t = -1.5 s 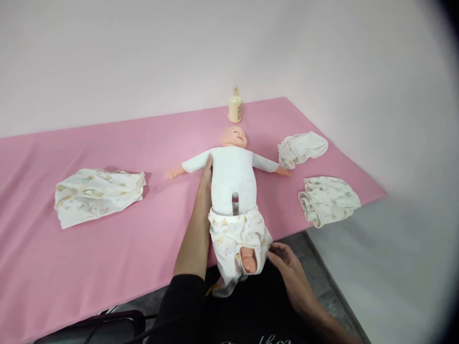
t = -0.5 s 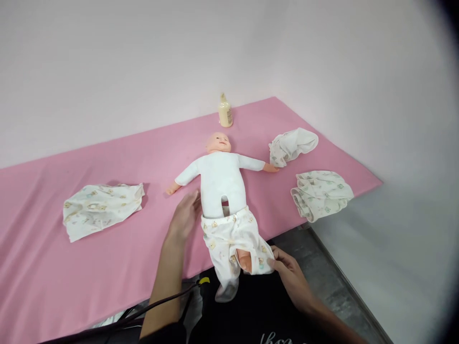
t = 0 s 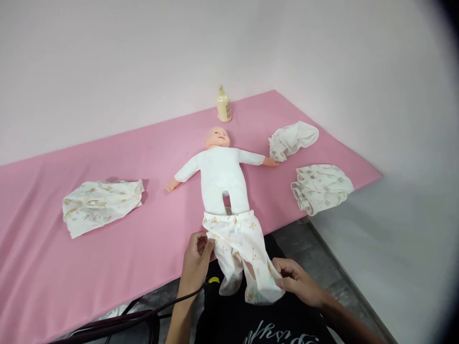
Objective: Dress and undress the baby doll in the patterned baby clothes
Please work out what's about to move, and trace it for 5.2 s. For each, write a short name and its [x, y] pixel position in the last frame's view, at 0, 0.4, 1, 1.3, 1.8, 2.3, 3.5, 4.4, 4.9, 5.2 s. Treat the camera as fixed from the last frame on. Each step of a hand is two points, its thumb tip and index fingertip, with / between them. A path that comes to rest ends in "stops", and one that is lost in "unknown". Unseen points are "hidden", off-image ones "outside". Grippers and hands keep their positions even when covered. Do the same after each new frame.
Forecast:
white patterned baby pants: [237, 248] [235, 249] [235, 254] [236, 254] [237, 259] [238, 275] [246, 279] [239, 313] [198, 262] [200, 194]
left hand: [215, 237]/[210, 235] [210, 250]/[210, 255] [223, 276]/[221, 260] [231, 271]/[226, 253] [231, 288]/[235, 289] unknown
right hand: [273, 280]/[283, 281] [260, 248]/[260, 244] [254, 240]/[257, 238] [256, 242]/[259, 239] [256, 239]/[260, 236] [261, 239]/[263, 237] [264, 249]/[258, 244] [272, 308]/[267, 305] [250, 219]/[246, 198] [241, 121]/[237, 117]

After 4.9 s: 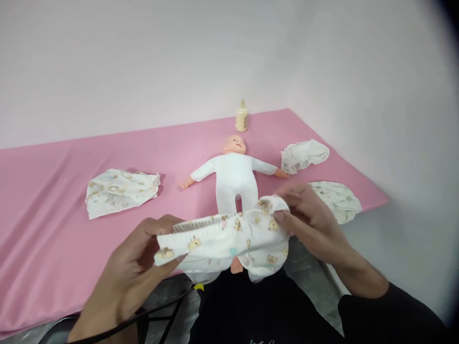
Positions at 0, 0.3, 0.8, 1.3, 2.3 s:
white patterned baby pants: [229, 244] [230, 189] [205, 156] [226, 152] [196, 229]
right hand: [276, 214]/[271, 196] [277, 132]/[272, 128] [201, 174]/[217, 120] [236, 125]/[230, 104] unknown

